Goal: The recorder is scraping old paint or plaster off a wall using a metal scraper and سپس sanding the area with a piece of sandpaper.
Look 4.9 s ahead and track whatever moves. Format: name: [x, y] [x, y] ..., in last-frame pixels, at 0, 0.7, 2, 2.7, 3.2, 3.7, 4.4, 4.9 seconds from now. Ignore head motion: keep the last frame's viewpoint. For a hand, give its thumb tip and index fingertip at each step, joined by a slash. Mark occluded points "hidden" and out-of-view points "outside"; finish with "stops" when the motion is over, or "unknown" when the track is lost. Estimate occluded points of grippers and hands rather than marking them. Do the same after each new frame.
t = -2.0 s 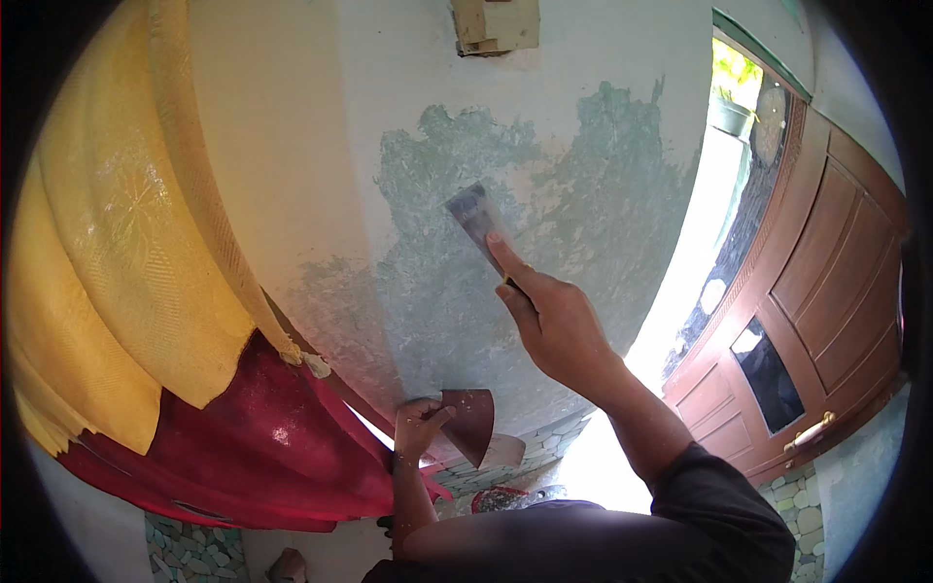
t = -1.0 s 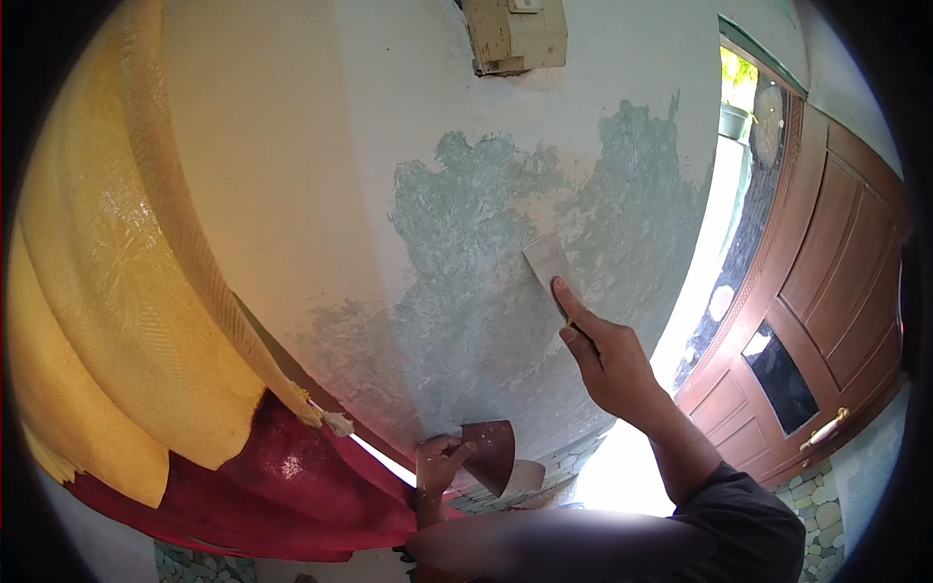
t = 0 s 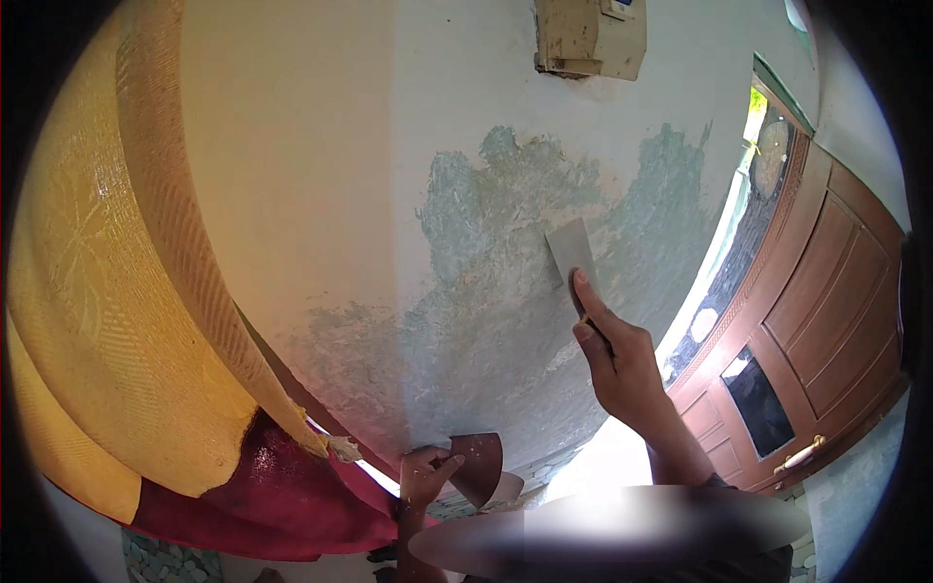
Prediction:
metal scraper with black and yellow handle: [577, 274] [579, 291] [610, 472] [631, 416] [635, 338] [638, 345] [620, 358] [604, 399]
curled reddish-brown sandpaper strip: [480, 469] [473, 470] [522, 501] [512, 502] [488, 444] [462, 445] [463, 451] [504, 435]
left hand: [460, 458]/[454, 461] [455, 459]/[447, 462] [511, 478]/[500, 487] [487, 463]/[483, 482] [456, 397]/[452, 397] [432, 404]/[429, 396] [433, 402]/[428, 391] [475, 384]/[476, 396]
right hand: [582, 336]/[584, 278] [590, 346]/[587, 289] [612, 479]/[613, 483] [632, 419]/[634, 423] [640, 342]/[638, 353] [640, 348]/[639, 360] [627, 363]/[627, 375] [611, 401]/[606, 409]

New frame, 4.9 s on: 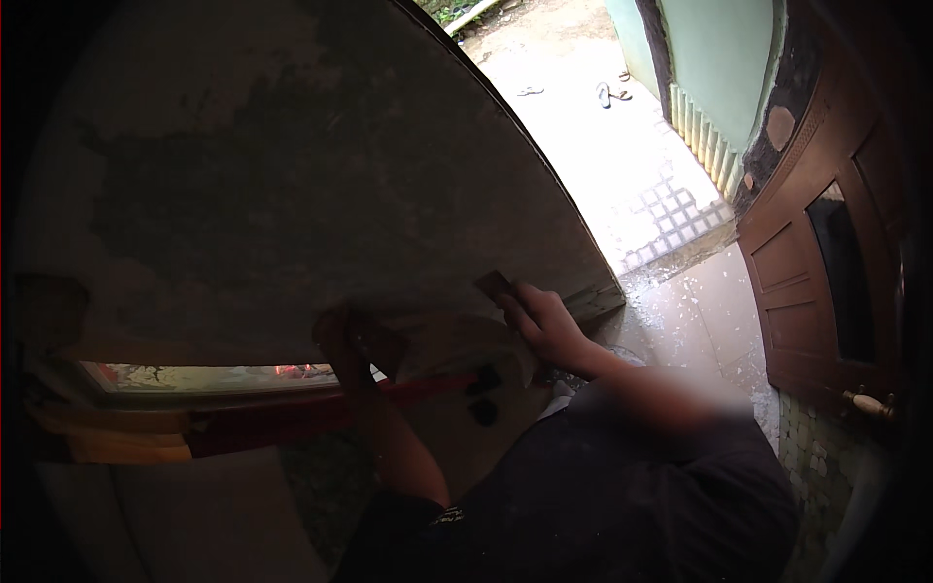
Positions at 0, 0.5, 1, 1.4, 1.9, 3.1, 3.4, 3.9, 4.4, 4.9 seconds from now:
metal scraper with black and yellow handle: [503, 294] [492, 240] [480, 225] [453, 221] [582, 349] [511, 166] [438, 161] [257, 188] [173, 276] [159, 269]
curled reddish-brown sandpaper strip: [386, 344] [395, 343] [400, 343] [403, 338] [410, 335] [424, 334] [401, 360] [372, 363] stops
left hand: [340, 308]/[348, 316] [346, 307]/[353, 321] [355, 304]/[357, 324] [358, 300]/[362, 319] [365, 293]/[371, 311] [378, 288]/[386, 297] [365, 317]/[365, 339] [340, 325]/[341, 347] stops
right hand: [507, 300]/[513, 306] [493, 241]/[497, 258] [483, 233]/[490, 253] [456, 232]/[469, 253] [577, 339]/[567, 342] [547, 242]/[521, 159] [486, 216]/[441, 150] [309, 232]/[255, 181] [208, 293]/[163, 278] [185, 283]/[151, 270]

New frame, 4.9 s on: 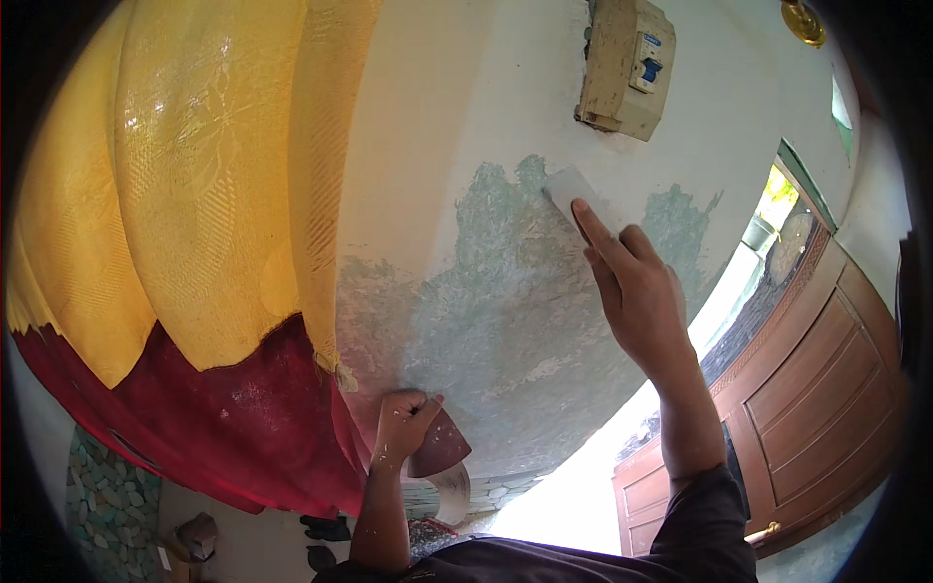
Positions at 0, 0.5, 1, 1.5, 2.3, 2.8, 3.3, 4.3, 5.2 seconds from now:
metal scraper with black and yellow handle: [577, 211] [563, 212] [568, 223] [565, 218] [560, 211] [555, 197] [551, 220] [534, 198] [532, 200]
curled reddish-brown sandpaper strip: [440, 450] [441, 452] [441, 452] [426, 448] [422, 449] stops
left hand: [438, 399]/[415, 419] [442, 402]/[419, 420] [440, 402]/[419, 419] [418, 400]/[397, 421] [414, 398]/[396, 419] [418, 395]/[397, 421] [418, 397]/[402, 423] [417, 400]/[402, 424] [417, 405]/[402, 428]
right hand: [598, 254]/[585, 206] [578, 260]/[566, 205] [577, 268]/[567, 214] [577, 256]/[567, 204] [577, 256]/[564, 205] [569, 245]/[559, 187] [562, 253]/[552, 199] [552, 235]/[541, 185] [551, 245]/[540, 196]

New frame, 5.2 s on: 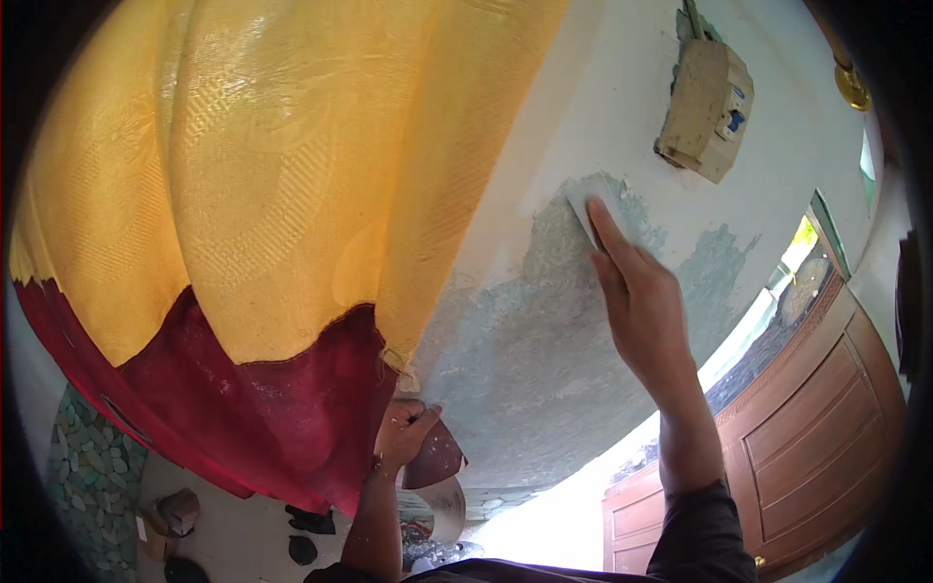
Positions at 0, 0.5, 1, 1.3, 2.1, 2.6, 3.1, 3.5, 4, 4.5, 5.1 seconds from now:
metal scraper with black and yellow handle: [593, 219] [595, 224] [584, 200] [577, 205] [559, 238] [509, 518] [514, 503] [501, 512] [424, 487] [363, 420] [354, 408]
curled reddish-brown sandpaper strip: [436, 462] [436, 462] [434, 463] [434, 463] [430, 465] [429, 465] [428, 492] [374, 529] [333, 557] [359, 563] [349, 566]
red curtain with yellow valance: [241, 361] [241, 361] [241, 361] [241, 361] [241, 361] [241, 361] [241, 361] [185, 399] [139, 409] [136, 402] [137, 392]
left hand: [437, 410]/[418, 432] [438, 408]/[418, 431] [439, 410]/[417, 432] [438, 411]/[415, 432] [432, 414]/[410, 433] [434, 410]/[408, 426] [412, 461]/[397, 480] [346, 503]/[347, 516] [297, 538]/[301, 554] [327, 541]/[328, 552] [317, 544]/[322, 561]
right hand: [607, 266]/[601, 216] [597, 255]/[595, 200] [587, 240]/[589, 183] [590, 249]/[586, 195] [565, 283]/[568, 220] [504, 519]/[501, 509] [513, 498]/[509, 495] [515, 502]/[500, 519] [428, 468]/[421, 499] [383, 382]/[332, 389] [344, 383]/[342, 406]

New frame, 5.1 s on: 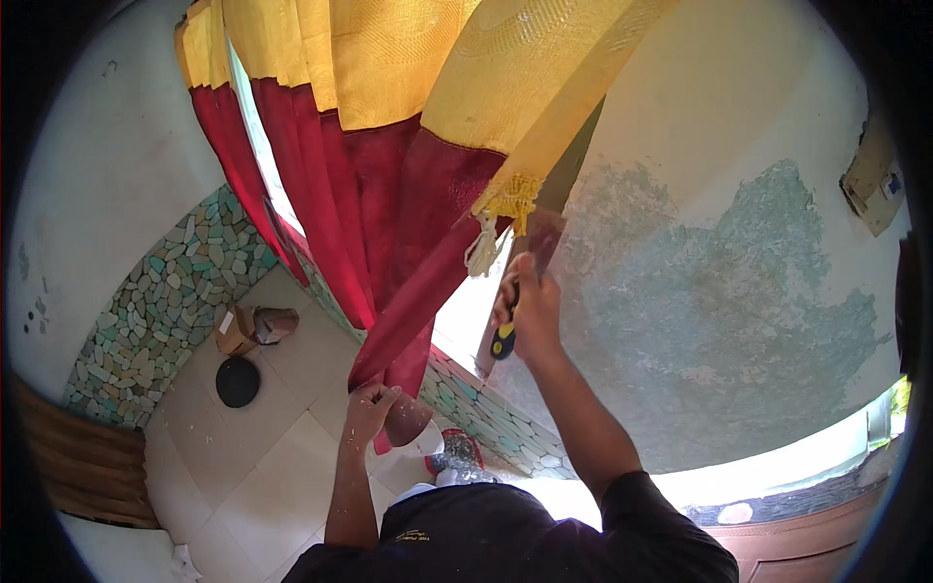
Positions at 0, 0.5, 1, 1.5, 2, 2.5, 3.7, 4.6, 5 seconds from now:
metal scraper with black and yellow handle: [522, 280] [537, 278] [454, 377] [514, 295] [533, 258] [525, 275] [535, 268] [540, 311] [525, 457]
curled reddish-brown sandpaper strip: [410, 423] [412, 417] [444, 441] [438, 392] [439, 376] [433, 380] [429, 390] [418, 381] [421, 397]
red curtain with yellow valance: [372, 146] [398, 145] [409, 146] [394, 147] [399, 141] [397, 148] [400, 140] [380, 150] [342, 141]
left hand: [398, 388]/[391, 405] [397, 382]/[393, 392] [443, 409]/[442, 392] [421, 365]/[403, 335] [423, 348]/[412, 328] [416, 353]/[407, 335] [419, 361]/[413, 344] [403, 353]/[394, 335] [417, 363]/[409, 348]
right hand: [527, 254]/[511, 274] [547, 237]/[529, 259] [451, 312]/[434, 317] [514, 275]/[492, 287] [538, 234]/[519, 259] [535, 245]/[515, 269] [554, 219]/[538, 245] [531, 297]/[519, 323] [522, 454]/[513, 449]

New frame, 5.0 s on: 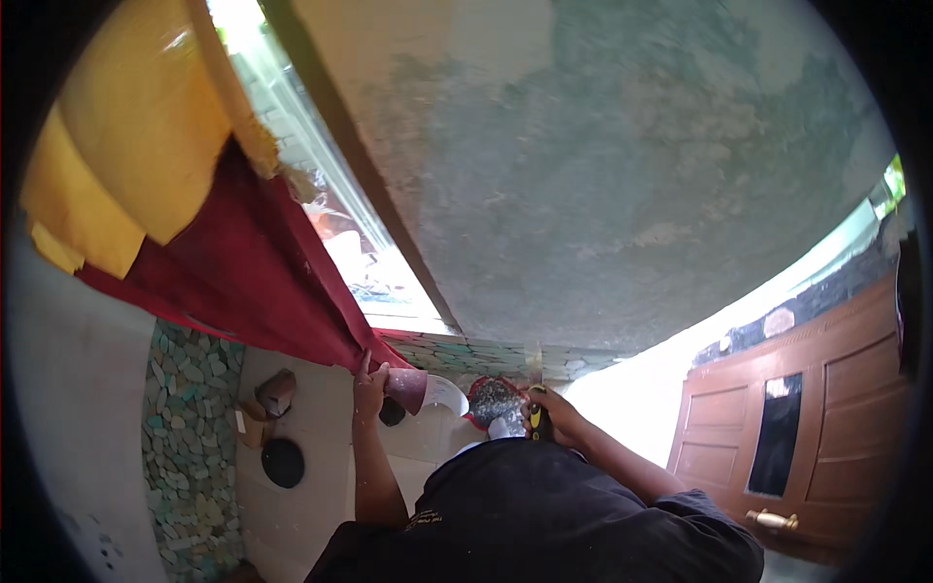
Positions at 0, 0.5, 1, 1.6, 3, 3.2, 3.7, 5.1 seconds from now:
metal scraper with black and yellow handle: [535, 394] [616, 383] [617, 334] [595, 300] [576, 371] [591, 367] hidden [641, 373]
curled reddish-brown sandpaper strip: [413, 391] [455, 383] [472, 336] [463, 338] [473, 357] [493, 367] [595, 410] [596, 378]
red curtain with yellow valance: [182, 240] [187, 216] [205, 192] [199, 205] stops
left hand: [387, 365]/[375, 354] [462, 343]/[462, 340] [473, 299]/[469, 300] [470, 292]/[457, 299] [479, 314]/[476, 312] [503, 341]/[501, 329] [587, 390]/[590, 372] [571, 351]/[574, 356]
right hand: [529, 393]/[520, 391] [617, 377]/[612, 383] [615, 341]/[611, 352] [593, 307]/[594, 322] [567, 372]/[566, 385] [578, 373]/[575, 383] [592, 377]/[596, 367] [613, 401]/[606, 385]

